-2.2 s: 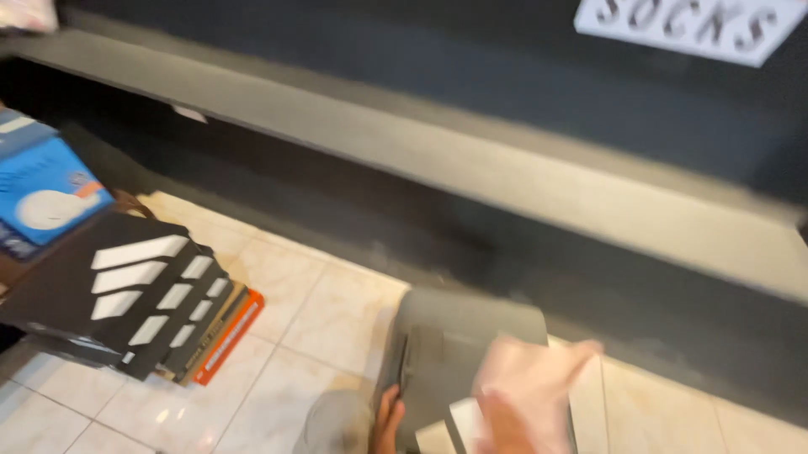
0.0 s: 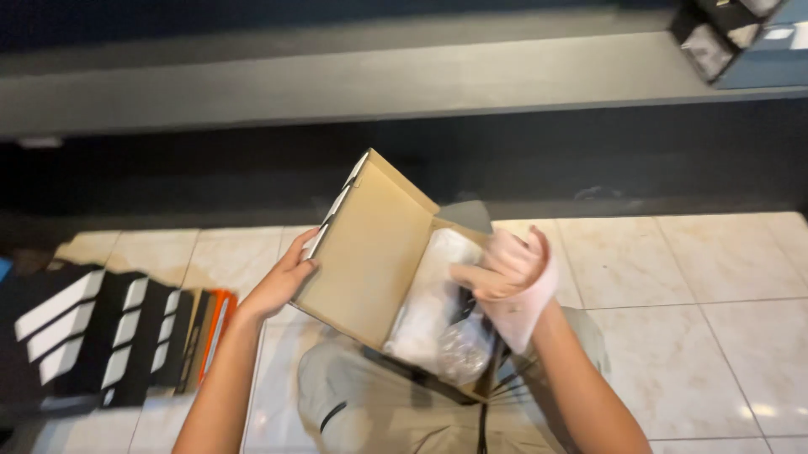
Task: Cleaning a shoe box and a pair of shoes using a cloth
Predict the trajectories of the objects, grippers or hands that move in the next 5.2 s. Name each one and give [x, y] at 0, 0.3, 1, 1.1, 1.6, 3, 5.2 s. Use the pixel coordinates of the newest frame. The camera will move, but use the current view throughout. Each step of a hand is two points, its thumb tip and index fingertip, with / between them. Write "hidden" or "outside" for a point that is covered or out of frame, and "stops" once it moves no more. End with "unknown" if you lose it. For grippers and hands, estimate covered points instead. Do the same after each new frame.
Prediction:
pink cloth: [520, 293] [373, 335] [402, 286] [401, 313] [395, 266] [404, 303] [378, 270]
black shoe box with white stripes: [410, 284] [415, 275] [421, 305] [417, 300] [415, 303] [418, 315] hidden
left hand: [321, 265]/[323, 226] [306, 317]/[305, 286] [306, 356]/[303, 331] [305, 356]/[302, 332] [301, 356]/[299, 333] [316, 366]/[309, 335] unknown
right hand: [521, 247]/[526, 254] [344, 342]/[339, 326] [377, 287]/[361, 261] [386, 333]/[363, 311] [382, 265]/[362, 247] [380, 310]/[371, 278] [342, 300]/[335, 276]

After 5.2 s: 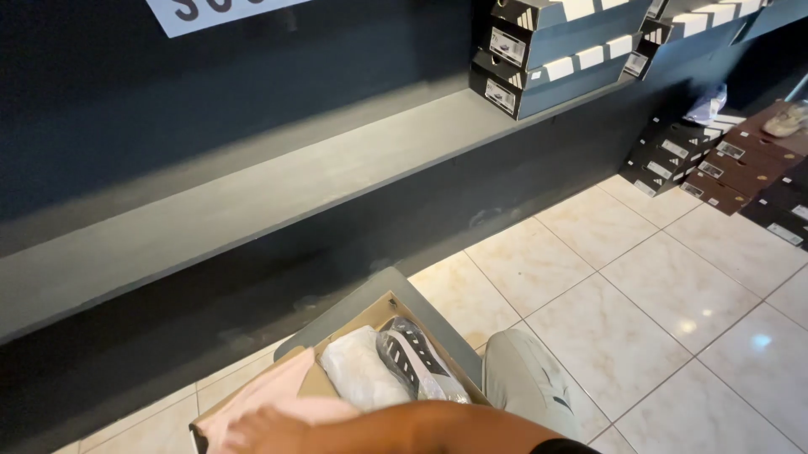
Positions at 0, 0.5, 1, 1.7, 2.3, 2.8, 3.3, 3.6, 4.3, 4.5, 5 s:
pink cloth: [275, 404] [303, 417] outside outside [257, 420] [327, 336] [349, 378] [335, 296] [445, 374] [427, 369] [427, 369]
black shoe box with white stripes: hidden [336, 435] [316, 412] [314, 405] [306, 411] [317, 394] [353, 373] [356, 367] [363, 371] [349, 379] [349, 389]
white sneaker wrapped in plastic: [420, 363] [420, 363] [420, 363] [420, 363] [420, 363] [420, 363] [420, 363] [420, 363] [420, 363] [420, 363] [390, 379]
right hand: outside/[228, 439] [319, 452]/[281, 426] outside/[198, 442] outside [287, 420]/[261, 400] [414, 313]/[371, 308] [374, 413]/[340, 402] [360, 319]/[349, 295] [425, 357]/[424, 346] [386, 315]/[384, 309] [364, 333]/[372, 315]

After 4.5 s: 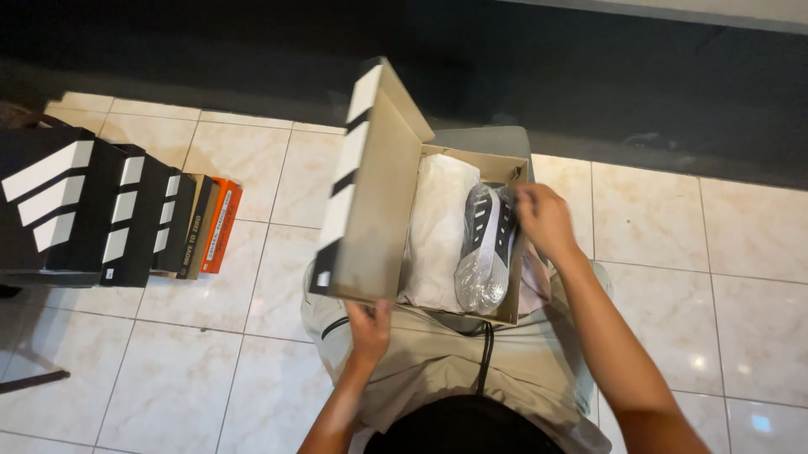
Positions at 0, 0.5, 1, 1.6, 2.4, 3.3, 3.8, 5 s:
pink cloth: [533, 284] [533, 284] [533, 284] [533, 284] hidden [492, 227] [507, 245] [477, 335]
black shoe box with white stripes: [448, 230] [446, 239] [453, 231] [478, 226] [440, 212] stops
white sneaker wrapped in plastic: [486, 248] [480, 254] [480, 250] [695, 230] [488, 320] [462, 318] [462, 287] [453, 248]
left hand: [389, 303]/[362, 279] [387, 302]/[358, 276] [403, 300]/[367, 276] [449, 321]/[464, 298] [447, 298]/[462, 295] [447, 274]/[445, 260] [428, 253]/[454, 255] [378, 262]/[432, 230]
right hand: [520, 200]/[520, 192] [487, 201]/[502, 189] [477, 191]/[503, 186] outside/[804, 244] [597, 229]/[558, 213] [486, 281]/[489, 241] [491, 221]/[508, 209] [504, 355]/[464, 327]

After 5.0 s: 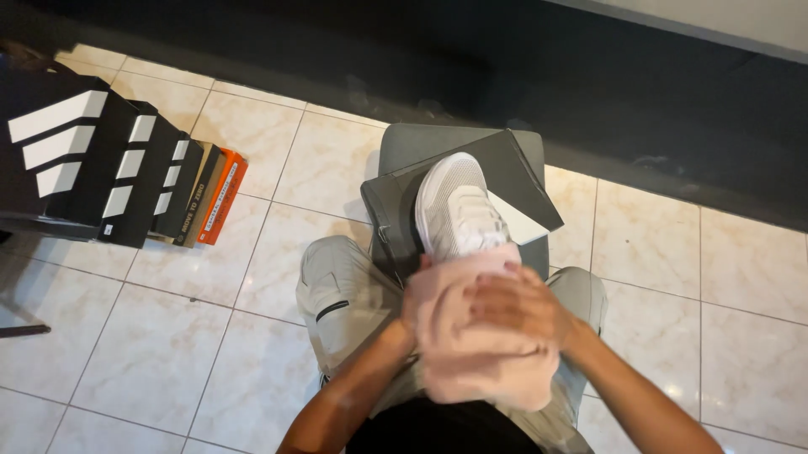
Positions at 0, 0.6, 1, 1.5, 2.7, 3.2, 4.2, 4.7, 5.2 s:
pink cloth: [477, 328] [475, 244] [488, 256] [534, 252] [490, 318] [491, 316] [553, 324] [555, 275] [520, 228]
white sneaker wrapped in plastic: [465, 240] [469, 310] [478, 328] [466, 276] [439, 267] [440, 266] [481, 264] [491, 253] [487, 267]
left hand: [386, 246]/[443, 222] [399, 305]/[456, 255] [449, 281]/[458, 280] [434, 254]/[460, 266] [413, 259]/[450, 260] [419, 255]/[454, 260] [417, 257]/[445, 272] [444, 266]/[466, 265] [467, 259]/[463, 259]
right hand: [504, 348]/[466, 318] [486, 274]/[471, 236] [494, 250]/[487, 245] [524, 274]/[507, 257] [483, 299]/[484, 260] [489, 287]/[478, 261] [520, 320]/[524, 299] [492, 354]/[467, 297] [511, 215]/[509, 183]

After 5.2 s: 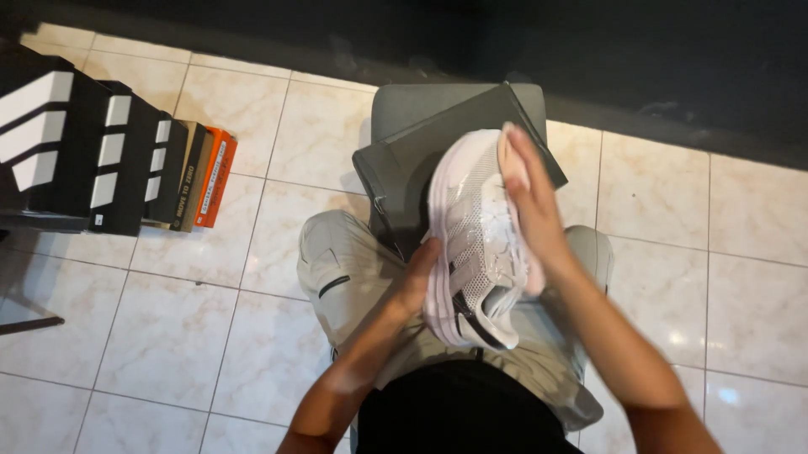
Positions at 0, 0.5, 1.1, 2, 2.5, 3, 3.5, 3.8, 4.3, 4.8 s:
pink cloth: [518, 189] [508, 274] [483, 280] [535, 239] [550, 287] [553, 263] [527, 242] [551, 250] [691, 180] [771, 62]
black shoe box with white stripes: [452, 164] [452, 164] [452, 164] [452, 164] [452, 164] [452, 164] [461, 193] [480, 198] [660, 36] outside
white sneaker wrapped in plastic: [477, 240] [482, 209] [473, 202] [497, 269] [485, 195] [485, 170] stops
left hand: [460, 227]/[458, 225] [429, 227]/[422, 182] [437, 228]/[439, 203] [453, 286]/[450, 241] [464, 187]/[479, 201] [400, 149]/[407, 131] [380, 217]/[363, 198] [379, 204]/[361, 177] outside outside
right hand: [506, 177]/[503, 140] [468, 317]/[519, 217] [477, 318]/[477, 255] [538, 200]/[531, 187] [558, 267]/[546, 266] [582, 227]/[580, 209] [553, 191]/[527, 196] [591, 200]/[558, 199] [799, 64]/[734, 127] outside

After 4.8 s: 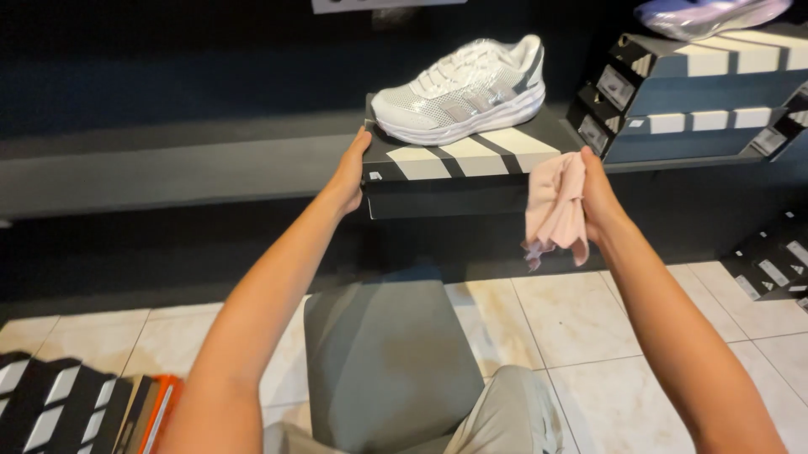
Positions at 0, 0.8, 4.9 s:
pink cloth: [555, 208] [533, 203] [397, 311]
black shoe box with white stripes: [467, 158] [523, 106] [467, 81]
left hand: [367, 134]/[366, 125] [468, 115]/[444, 88] unknown
right hand: [584, 141]/[562, 169] [522, 169]/[537, 134] [379, 342]/[371, 322]

